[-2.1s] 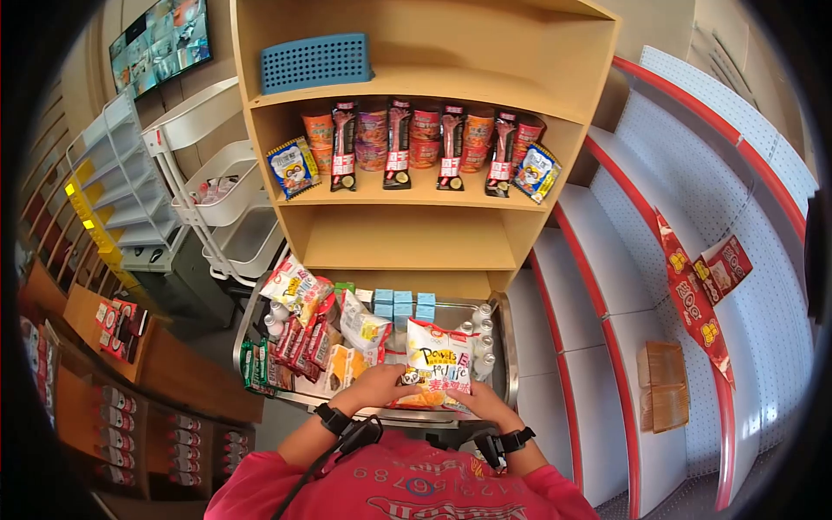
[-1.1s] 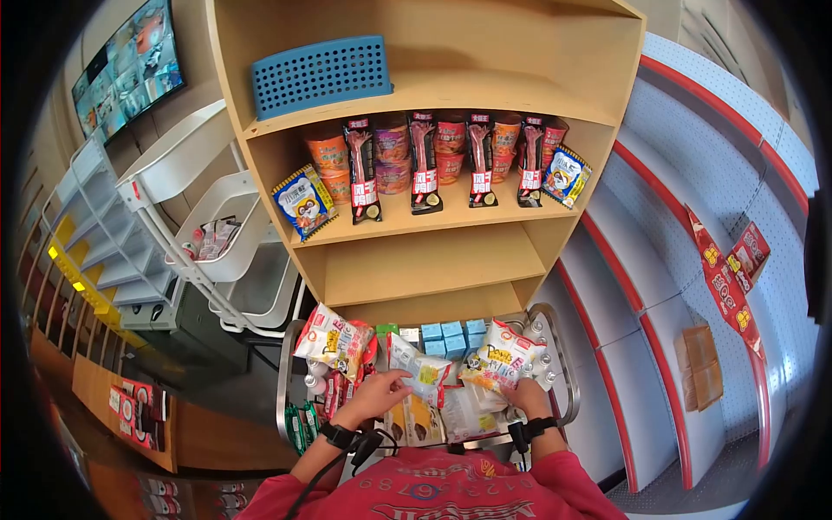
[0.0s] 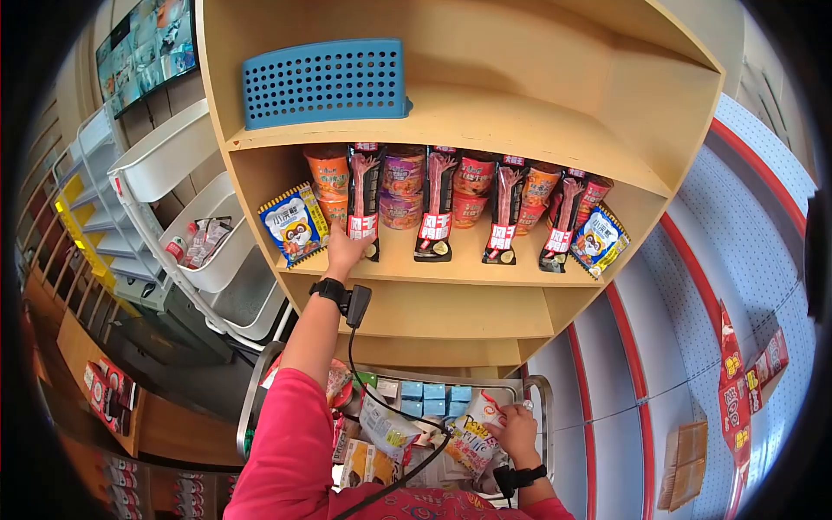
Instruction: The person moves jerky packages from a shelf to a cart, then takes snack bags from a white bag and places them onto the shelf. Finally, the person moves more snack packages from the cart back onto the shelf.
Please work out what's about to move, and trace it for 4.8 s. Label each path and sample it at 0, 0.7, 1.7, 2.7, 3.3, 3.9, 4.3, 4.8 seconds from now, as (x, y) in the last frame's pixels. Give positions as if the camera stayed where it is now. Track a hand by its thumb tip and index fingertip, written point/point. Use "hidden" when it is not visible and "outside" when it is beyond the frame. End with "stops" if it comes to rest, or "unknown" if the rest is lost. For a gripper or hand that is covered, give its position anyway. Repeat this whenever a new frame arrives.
long black jerky package: (364, 199) (362, 202) (351, 202) (365, 199) (365, 199) (365, 198) (353, 211) (417, 212)
left hand: (371, 237)/(345, 219) (350, 244)/(334, 225) (364, 241)/(348, 235) (374, 237)/(356, 225) (372, 237)/(356, 226) (374, 238)/(354, 223) (376, 256)/(359, 243) (430, 252)/(423, 242)

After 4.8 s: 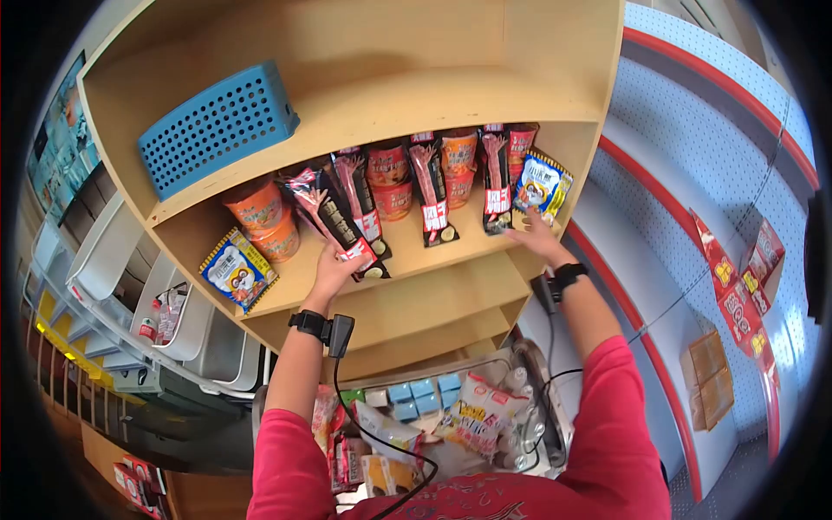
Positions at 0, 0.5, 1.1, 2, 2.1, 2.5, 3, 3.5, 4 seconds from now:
long black jerky package: (334, 224) (358, 210) (362, 284) (628, 370) (682, 376) hidden hidden (786, 378) (786, 378)
long black jerky package: (361, 201) (371, 194) (369, 237) (650, 376) (695, 387) hidden hidden (786, 378) (786, 378)
long black jerky package: (430, 188) (430, 188) (395, 250) (661, 391) (708, 396) hidden hidden (787, 379) (787, 379)
long black jerky package: (497, 179) (491, 183) (404, 259) (668, 392) (713, 396) hidden hidden (787, 379) (787, 379)
left hand: (361, 258)/(352, 249) (394, 231)/(383, 221) (411, 311)/(397, 290) (639, 439)/(638, 402) (693, 439)/(690, 407) unknown
right hand: (508, 240)/(526, 217) (481, 212)/(480, 200) (412, 305)/(413, 248) (637, 470)/(667, 402) (686, 457)/(707, 409) unknown

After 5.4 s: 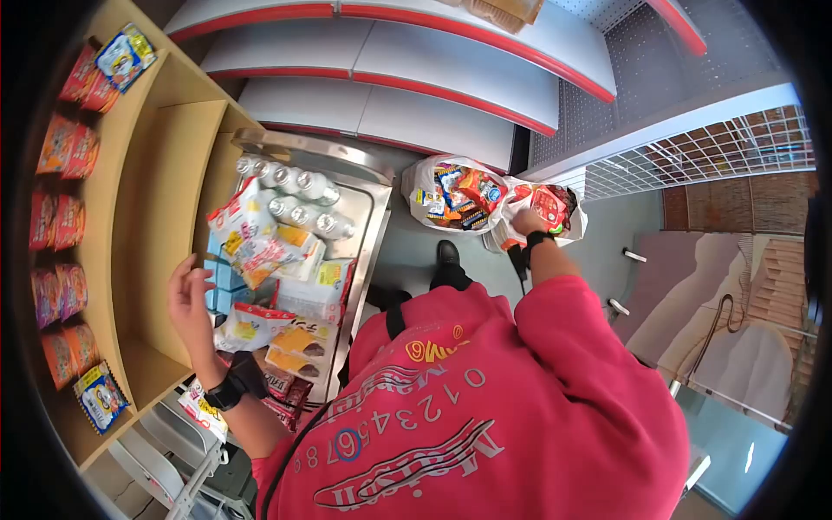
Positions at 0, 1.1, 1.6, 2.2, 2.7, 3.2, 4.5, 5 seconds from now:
blue raccoon snack bag: (429, 201) (434, 193) (434, 211) (425, 224) (427, 238) (432, 235) (409, 195) (405, 195)
bunch of blue raccoon snack bags: (449, 183) (453, 190) (441, 219) (428, 233) (427, 244) (437, 246) (409, 232) (406, 232)
blue raccoon snack bag: hidden hidden (471, 208) (473, 210) (458, 222) (452, 235) (423, 213) (420, 213)
left hand: (197, 274)/(194, 258) (429, 194)/(417, 190) (439, 216)/(436, 217) (429, 230)/(425, 230) (428, 246)/(424, 245) (436, 243)/(435, 248) (410, 215)/(411, 217) (407, 214)/(407, 217)
right hand: (511, 219)/(515, 217) (462, 196)/(469, 189) (448, 213)/(450, 216) (484, 215)/(481, 207) (475, 226)/(472, 225) (450, 229)/(450, 226) (420, 185)/(423, 180) (433, 193)/(429, 190)

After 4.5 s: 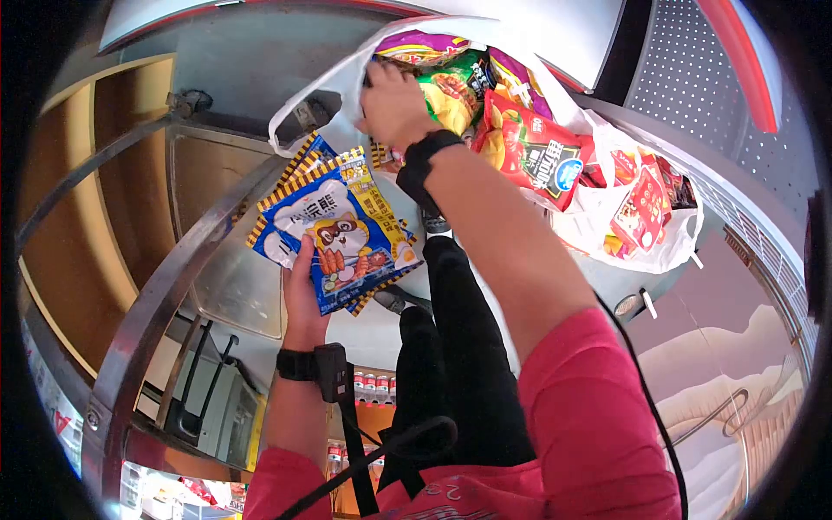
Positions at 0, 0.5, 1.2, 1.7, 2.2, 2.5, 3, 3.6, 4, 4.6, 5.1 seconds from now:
blue raccoon snack bag: (309, 162) (303, 160) (308, 169) (307, 189) (305, 221) (300, 268) hidden hidden hidden hidden hidden
bunch of blue raccoon snack bags: (328, 234) (324, 229) (330, 235) (329, 255) (334, 295) (340, 345) hidden hidden outside outside outside
blue raccoon snack bag: (338, 231) (334, 224) (340, 232) (338, 253) (344, 296) (352, 354) hidden hidden hidden hidden hidden
red Lay's chip bag: (533, 149) (533, 149) (533, 149) (543, 149) (479, 220) (481, 179) hidden hidden hidden hidden hidden
left hand: (303, 239)/(316, 225) (298, 233)/(310, 219) (304, 241)/(317, 230) (307, 261)/(320, 259) (310, 303)/(313, 289) (313, 362)/(314, 329) unknown
right hand: (359, 113)/(371, 94) (395, 131)/(388, 117) (376, 117)/(379, 116) (445, 145)/(455, 123) (487, 212)/(485, 190) (505, 186)/(511, 150) unknown

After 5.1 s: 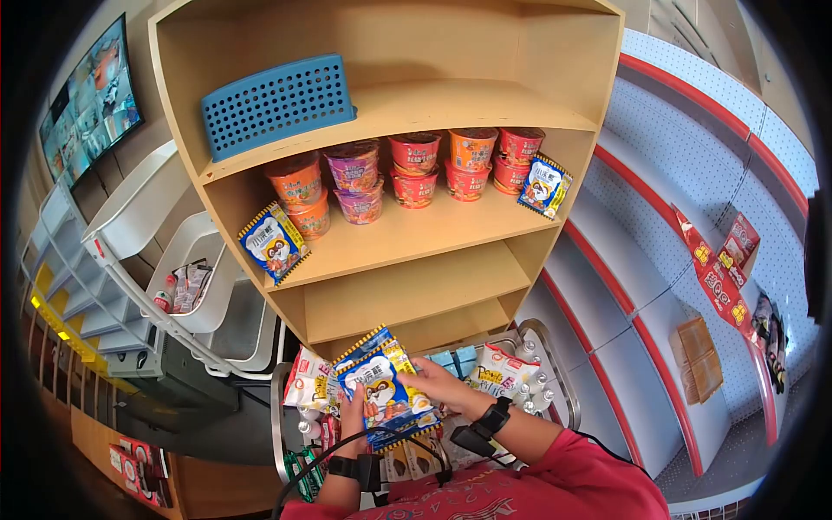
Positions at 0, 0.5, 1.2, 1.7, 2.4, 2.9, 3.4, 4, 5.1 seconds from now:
blue raccoon snack bag: (364, 348) (387, 341) (388, 344) (372, 353) (345, 351) (339, 344) (354, 346) (333, 346) (396, 333)
bunch of blue raccoon snack bags: (390, 400) (411, 400) (412, 403) (392, 401) (377, 406) (363, 404) (369, 407) (362, 409) (387, 396)
blue raccoon snack bag: (385, 389) (401, 374) (404, 375) (445, 278) (368, 386) (356, 388) (361, 395) (354, 400) (386, 384)
left hand: (358, 384)/(365, 391) (377, 379)/(386, 377) (379, 382)/(388, 380) (365, 389)/(373, 390) (346, 392)/(351, 389) (334, 393)/(345, 390) (341, 397)/(360, 394) (340, 403)/(343, 390) (359, 408)/(364, 372)
right hand: (402, 377)/(395, 367) (425, 387)/(420, 365) (430, 392)/(424, 385) (461, 304)/(461, 300) (396, 404)/(397, 386) (379, 403)/(389, 366) (378, 410)/(393, 372) (372, 407)/(384, 373) (400, 372)/(408, 359)

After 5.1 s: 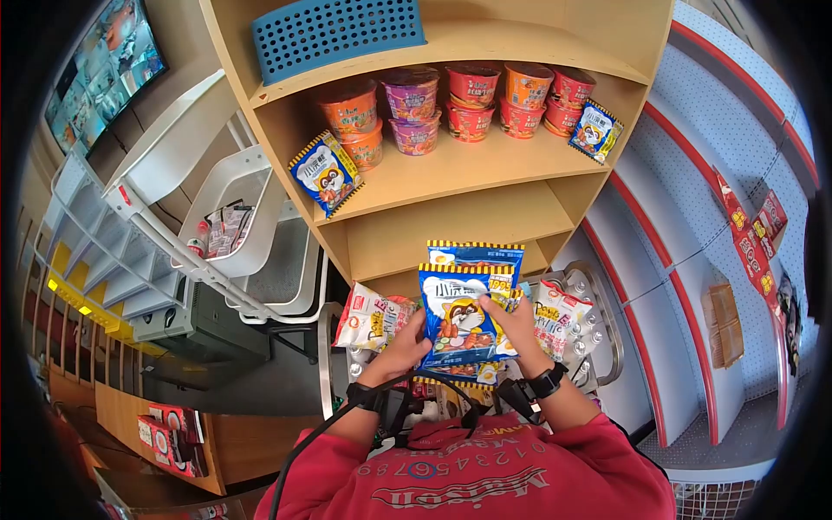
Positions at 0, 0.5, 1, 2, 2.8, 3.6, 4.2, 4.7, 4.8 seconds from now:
blue raccoon snack bag: (476, 259) (464, 249) (484, 272) (493, 278) (470, 154) (400, 143) stops
bunch of blue raccoon snack bags: (465, 328) (461, 319) (459, 343) (464, 345) (444, 329) (433, 326) (420, 312) (386, 291) (388, 288)
blue raccoon snack bag: (464, 315) (459, 310) (452, 332) (446, 340) (425, 330) (415, 331) (401, 319) (368, 276) (369, 273)
left hand: (439, 341)/(437, 303) (442, 332)/(438, 300) (427, 328)/(434, 320) (440, 362)/(432, 321) (417, 355)/(411, 325) (415, 350)/(400, 330) (403, 340)/(390, 323) (379, 296)/(360, 286) (374, 292)/(364, 282)
right hand: (481, 301)/(486, 287) (478, 297)/(484, 278) (476, 327)/(476, 306) (487, 324)/(495, 298) (492, 174)/(485, 164) (415, 155)/(413, 143) (420, 157)/(426, 153) (402, 276)/(401, 255) (407, 278)/(400, 264)

